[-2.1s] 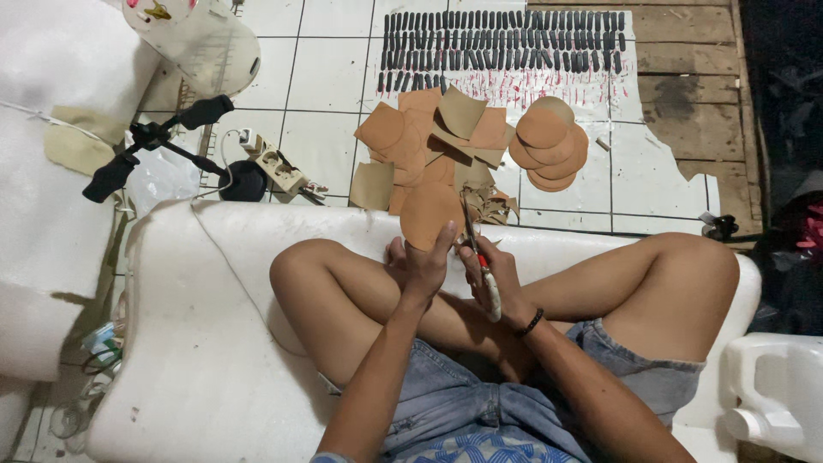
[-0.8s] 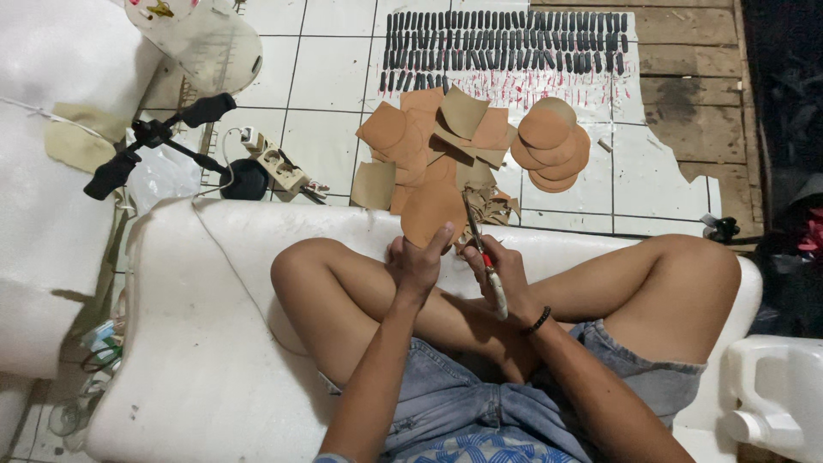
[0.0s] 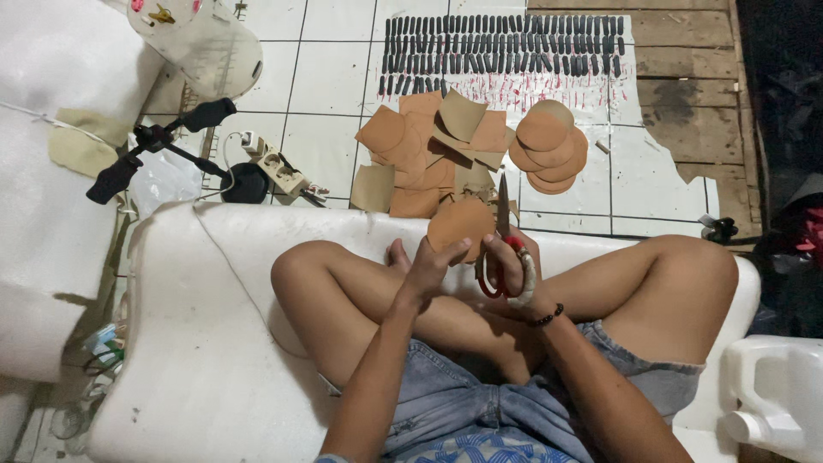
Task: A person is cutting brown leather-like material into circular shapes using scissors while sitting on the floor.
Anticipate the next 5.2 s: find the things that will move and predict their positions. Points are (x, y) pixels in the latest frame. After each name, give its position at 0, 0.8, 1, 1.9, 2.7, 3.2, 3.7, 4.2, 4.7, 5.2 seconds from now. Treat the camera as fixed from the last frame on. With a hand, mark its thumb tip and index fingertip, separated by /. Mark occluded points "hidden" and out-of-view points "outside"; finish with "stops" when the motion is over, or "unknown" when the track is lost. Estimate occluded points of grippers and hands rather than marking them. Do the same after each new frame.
red and white handled scissors: (505, 244) (542, 187) (592, 148) (547, 225) (532, 224) (526, 244) (524, 243) (487, 260) stops
brown leather circle: (460, 229) (504, 182) (552, 133) stops
brown leather piece with olive back: (372, 188) (372, 188) (372, 188) (373, 182) (429, 206) (465, 237) (460, 232) (435, 221) stops
left hand: (481, 233)/(470, 243) (444, 225)/(441, 201) (444, 229)/(443, 207) (390, 196)/(361, 182) (398, 203)/(404, 203) (453, 237)/(452, 213) (465, 226)/(463, 243) (449, 226)/(425, 236) (453, 233)/(439, 233) (452, 225)/(430, 235)
right hand: (490, 234)/(486, 247) (510, 186)/(521, 195) (568, 143)/(573, 160) (534, 215)/(533, 220) (521, 216)/(511, 216) (497, 248)/(505, 224) (499, 240)/(507, 214) (472, 256)/(466, 262) stops

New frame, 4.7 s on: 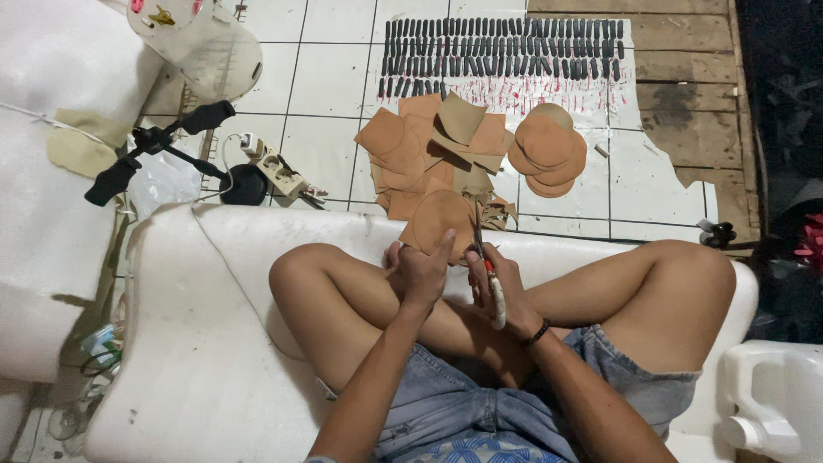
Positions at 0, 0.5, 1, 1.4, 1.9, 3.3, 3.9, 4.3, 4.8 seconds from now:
left hand: (452, 236)/(438, 235) (450, 228)/(428, 237) (437, 221)/(428, 227) (438, 217)/(419, 204) (449, 231)/(426, 239) (450, 229)/(439, 238) (449, 228)/(432, 234) (456, 234)/(442, 237) (428, 234)/(431, 217)

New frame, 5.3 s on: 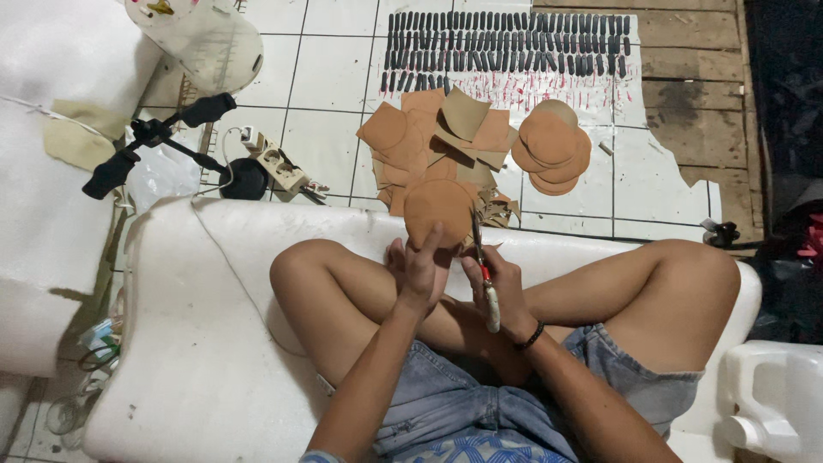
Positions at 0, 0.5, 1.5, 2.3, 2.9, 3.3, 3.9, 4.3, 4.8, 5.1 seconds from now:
left hand: (444, 218)/(435, 208) (440, 208)/(432, 203) (459, 229)/(456, 222) (460, 236)/(452, 218) (473, 218)/(409, 220) (455, 237)/(448, 214) (464, 221)/(420, 219) (459, 236)/(457, 225) (454, 227)/(437, 216) (461, 248)/(445, 243)

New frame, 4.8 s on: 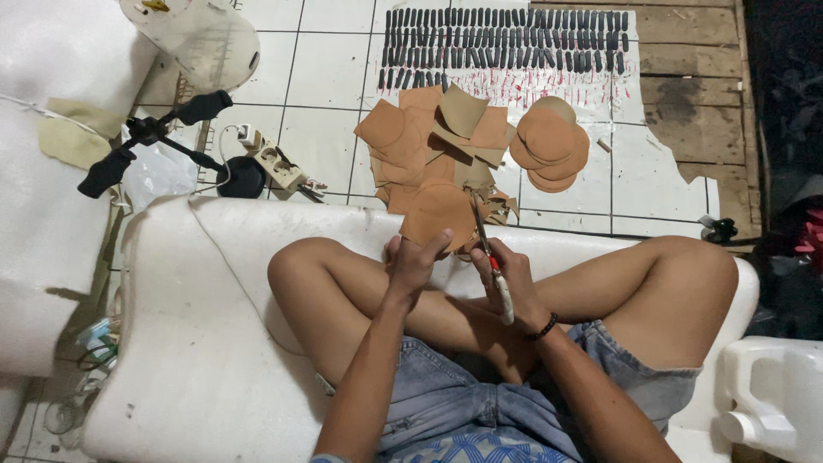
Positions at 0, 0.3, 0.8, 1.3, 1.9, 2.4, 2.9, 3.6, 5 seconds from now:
left hand: (453, 223)/(436, 213) (460, 245)/(444, 240) (465, 226)/(443, 222) (458, 221)/(432, 214) (459, 229)/(435, 218) (460, 221)/(437, 231) (458, 225)/(441, 214) (460, 230)/(446, 216) (454, 228)/(440, 240)

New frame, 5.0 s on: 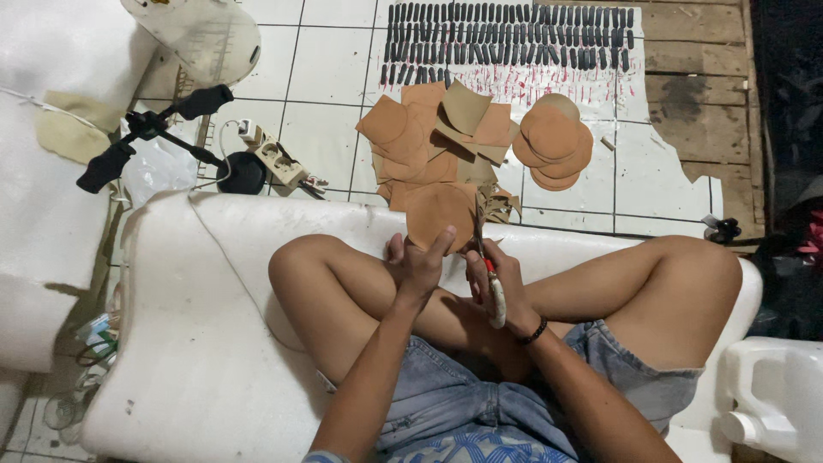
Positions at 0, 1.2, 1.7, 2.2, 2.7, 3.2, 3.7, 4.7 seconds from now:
brown leather piece with olive back: (441, 217) (439, 218) (435, 215) (429, 212) (434, 214) (440, 216) (437, 214) (425, 211)
left hand: (457, 227)/(442, 238) (450, 227)/(446, 231) (441, 229)/(435, 219) (428, 211)/(419, 204) (451, 220)/(428, 233) (463, 220)/(437, 229) (458, 215)/(437, 226) (445, 215)/(446, 235)

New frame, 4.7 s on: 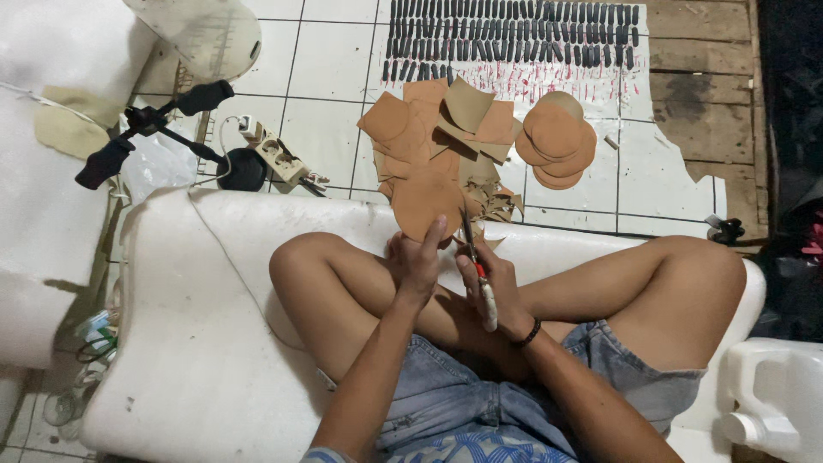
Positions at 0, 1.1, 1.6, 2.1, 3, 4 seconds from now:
red and white handled scissors: (478, 268) (483, 264) (483, 265) (491, 258) stops
right hand: (460, 254)/(457, 256) (470, 249)/(462, 253) (467, 251)/(463, 253) (475, 249)/(469, 253) stops

